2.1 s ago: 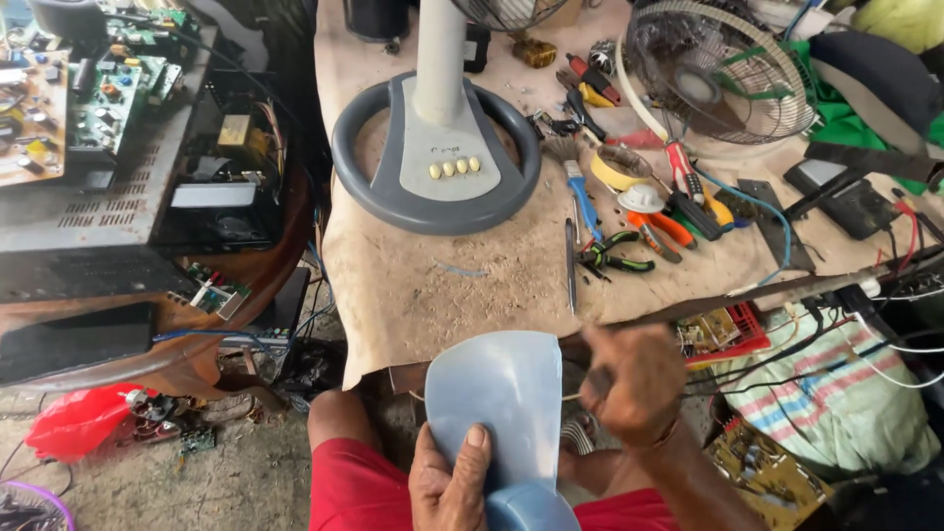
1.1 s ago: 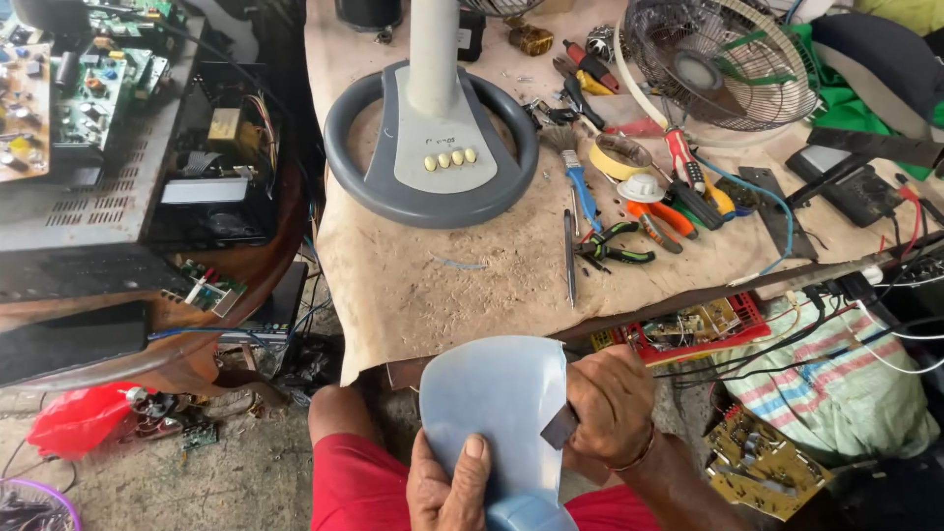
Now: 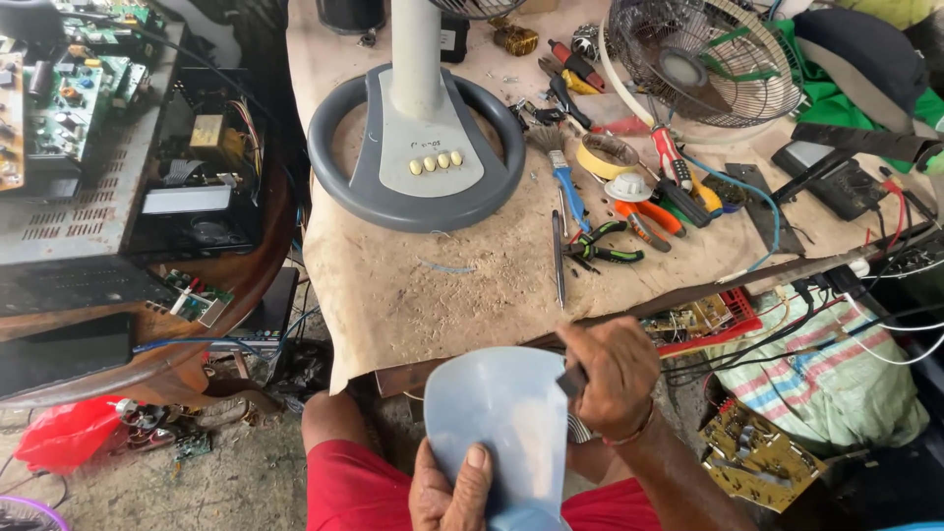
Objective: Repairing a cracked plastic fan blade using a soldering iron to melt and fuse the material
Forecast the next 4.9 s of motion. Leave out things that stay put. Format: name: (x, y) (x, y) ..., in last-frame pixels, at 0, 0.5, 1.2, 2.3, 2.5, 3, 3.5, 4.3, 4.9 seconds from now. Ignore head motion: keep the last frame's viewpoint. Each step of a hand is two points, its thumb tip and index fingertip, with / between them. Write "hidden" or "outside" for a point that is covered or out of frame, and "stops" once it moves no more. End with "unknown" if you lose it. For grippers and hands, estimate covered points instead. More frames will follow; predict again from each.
translucent blue three-blade fan propeller: (499, 435) (493, 431) (468, 443) (474, 424) (477, 425) (503, 440) (489, 426) (404, 407) (458, 412)
flat metal cutter blade: (571, 381) (571, 386) (571, 395) (535, 383) (539, 399) (575, 319) (553, 392) (599, 365) (545, 285)
left hand: (478, 448)/(464, 426) (473, 449)/(449, 420) (434, 413)/(422, 412) (448, 413)/(426, 391) (454, 416)/(426, 398) (480, 461)/(456, 432) (468, 436)/(448, 413) (355, 345)/(356, 338) (420, 357)/(414, 342)
right hand: (570, 347)/(561, 330) (595, 361)/(572, 335) (541, 401)/(560, 401) (548, 379)/(540, 334) (533, 367)/(537, 345) (572, 312)/(559, 287) (541, 357)/(539, 330) (570, 415)/(579, 371) (522, 301)/(514, 281)

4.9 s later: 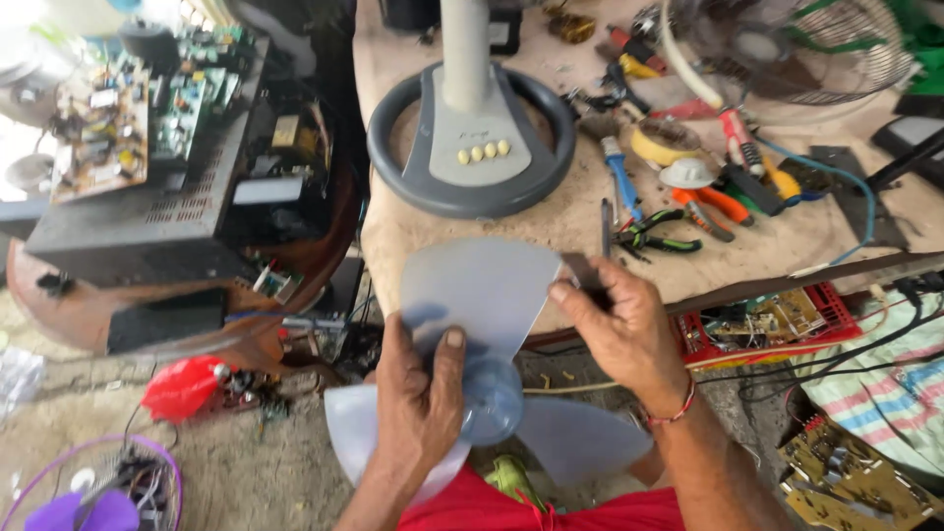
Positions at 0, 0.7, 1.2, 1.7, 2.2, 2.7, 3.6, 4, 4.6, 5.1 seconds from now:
translucent blue three-blade fan propeller: (487, 391) (460, 261) (458, 270) (465, 275) (485, 285) (520, 376) (519, 425) (515, 427) (513, 422) (521, 421)
flat metal cutter blade: (584, 274) (643, 313) (669, 310) (627, 324) (577, 369) (591, 360) (624, 341) (595, 364) (590, 376) (586, 388)
left hand: (452, 336)/(449, 323) (377, 233)/(391, 210) (360, 258)/(379, 226) (368, 269)/(385, 236) (390, 277)/(408, 241) (459, 323)/(470, 313) (505, 393)/(513, 384) (502, 418)/(484, 433) (501, 423)/(497, 419) (511, 417)/(512, 400)
right hand: (559, 289)/(552, 270) (619, 337)/(605, 326) (640, 326)/(627, 318) (606, 347)/(587, 338) (550, 388)/(549, 368) (650, 418)/(658, 408) (625, 350)/(606, 350) (617, 363)/(613, 328) (614, 354)/(612, 315) (582, 415)/(593, 339)

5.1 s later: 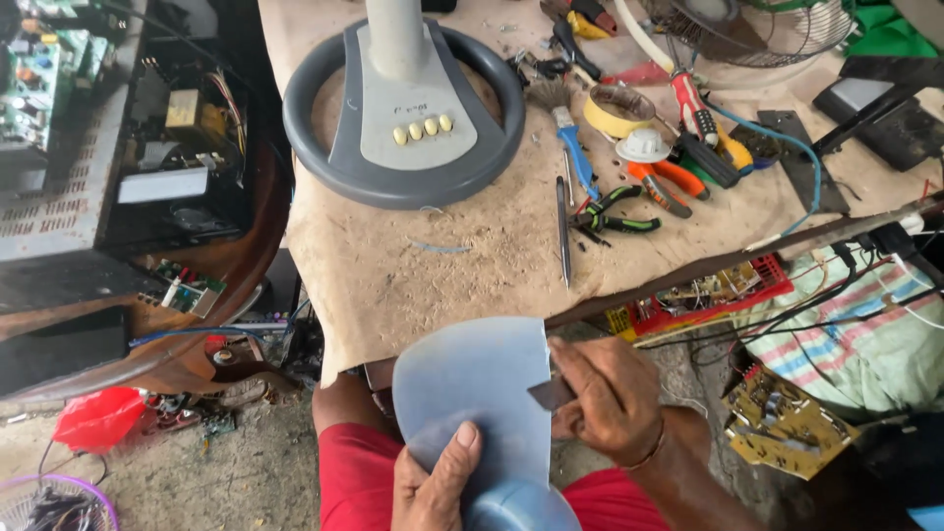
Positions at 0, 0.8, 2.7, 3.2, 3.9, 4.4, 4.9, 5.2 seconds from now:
flat metal cutter blade: (552, 394) (609, 307) (506, 211) stops
green-handled soldering iron: hidden hidden outside outside (676, 434) (633, 390) (623, 445) (617, 450)
right hand: (549, 427)/(556, 341) (609, 303)/(612, 273) (555, 201)/(558, 170) outside (745, 430)/(704, 405) (690, 389)/(666, 375) (682, 456)/(657, 434) (679, 457)/(658, 430)

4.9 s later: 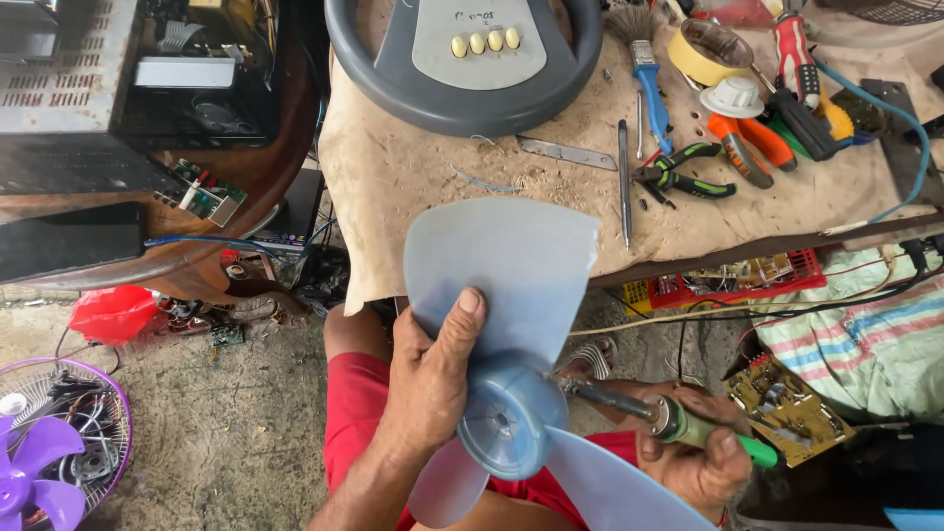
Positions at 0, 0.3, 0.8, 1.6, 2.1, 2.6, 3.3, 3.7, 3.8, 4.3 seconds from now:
translucent blue three-blade fan propeller: (509, 376) (507, 377) (507, 384) (528, 377) (530, 377) (526, 376) (526, 372) stops
green-handled soldering iron: (671, 420) (671, 426) (679, 423) (695, 389) (708, 377) (701, 367) (689, 364) (694, 343) (694, 346) (686, 350)
left hand: (471, 295)/(491, 291) (467, 299)/(485, 289) (467, 313)/(489, 318) (499, 327)/(517, 323) (497, 337)/(506, 325) (495, 340)/(499, 327) stops
right hand: (718, 438)/(695, 412) (719, 440)/(702, 410) (734, 439)/(708, 414) (746, 401)/(709, 379) (750, 388)/(715, 366) (743, 375)/(713, 358) (735, 369)/(703, 351) (737, 352)/(713, 337) (736, 353)/(715, 341) (728, 353)/(704, 339)

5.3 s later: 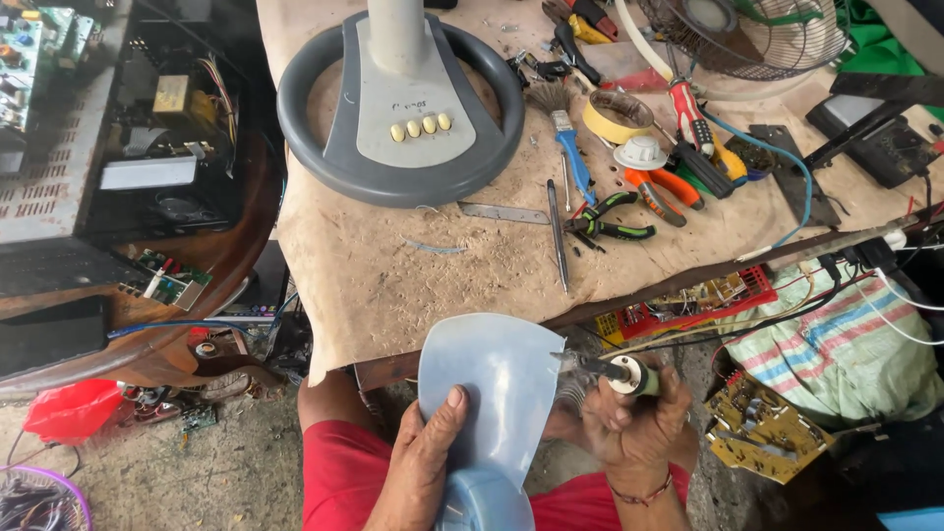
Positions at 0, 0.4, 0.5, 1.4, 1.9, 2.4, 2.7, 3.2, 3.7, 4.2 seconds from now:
translucent blue three-blade fan propeller: (487, 422) (482, 419) (485, 421) (485, 427) (487, 423) (482, 439) stops
green-handled soldering iron: (625, 375) (612, 404) (616, 407) (619, 405) (619, 410) (615, 431) (610, 438) (612, 443) stops
left hand: (454, 393)/(463, 384) (447, 387)/(465, 378) (450, 382)/(453, 374) (448, 384)/(457, 374) (451, 379)/(466, 372) (448, 376)/(469, 366) (446, 374)/(471, 369) (442, 373)/(465, 363) (443, 375)/(468, 368) (446, 377)/(471, 372)
right hand: (671, 371)/(646, 371) (667, 403)/(627, 387) (666, 398)/(629, 385) (673, 400)/(644, 379) (670, 409)/(638, 386) (661, 419)/(620, 406) (652, 426)/(625, 419) stops

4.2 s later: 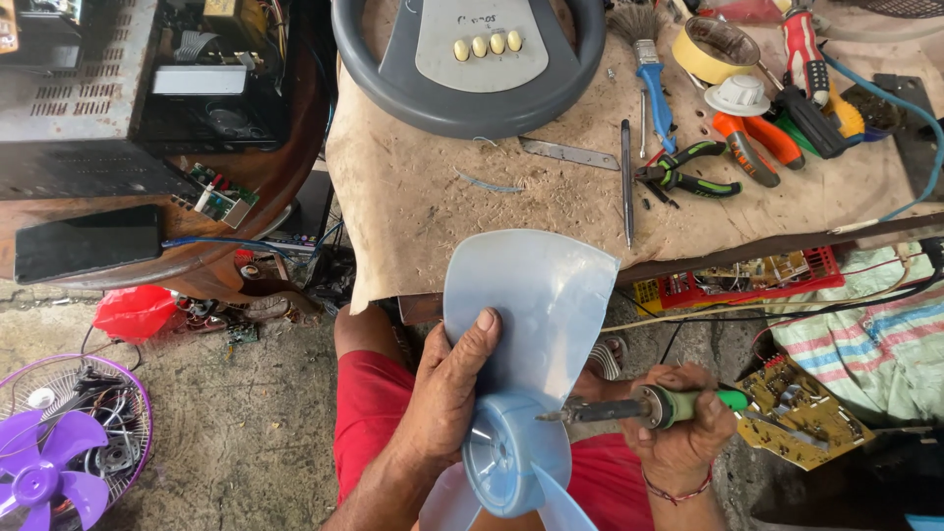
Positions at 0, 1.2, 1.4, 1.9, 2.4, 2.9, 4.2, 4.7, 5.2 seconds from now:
translucent blue three-blade fan propeller: (519, 386) (525, 389) (526, 391) (526, 389) (527, 384) (530, 378) hidden hidden (397, 328)
green-handled soldering iron: (655, 407) (675, 393) (674, 393) (679, 387) (681, 380) (687, 370) outside outside outside
right hand: (705, 393)/(672, 384) (729, 388)/(702, 366) (726, 389)/(695, 370) (728, 385)/(705, 364) (735, 380)/(709, 361) (741, 368)/(708, 352) outside outside outside

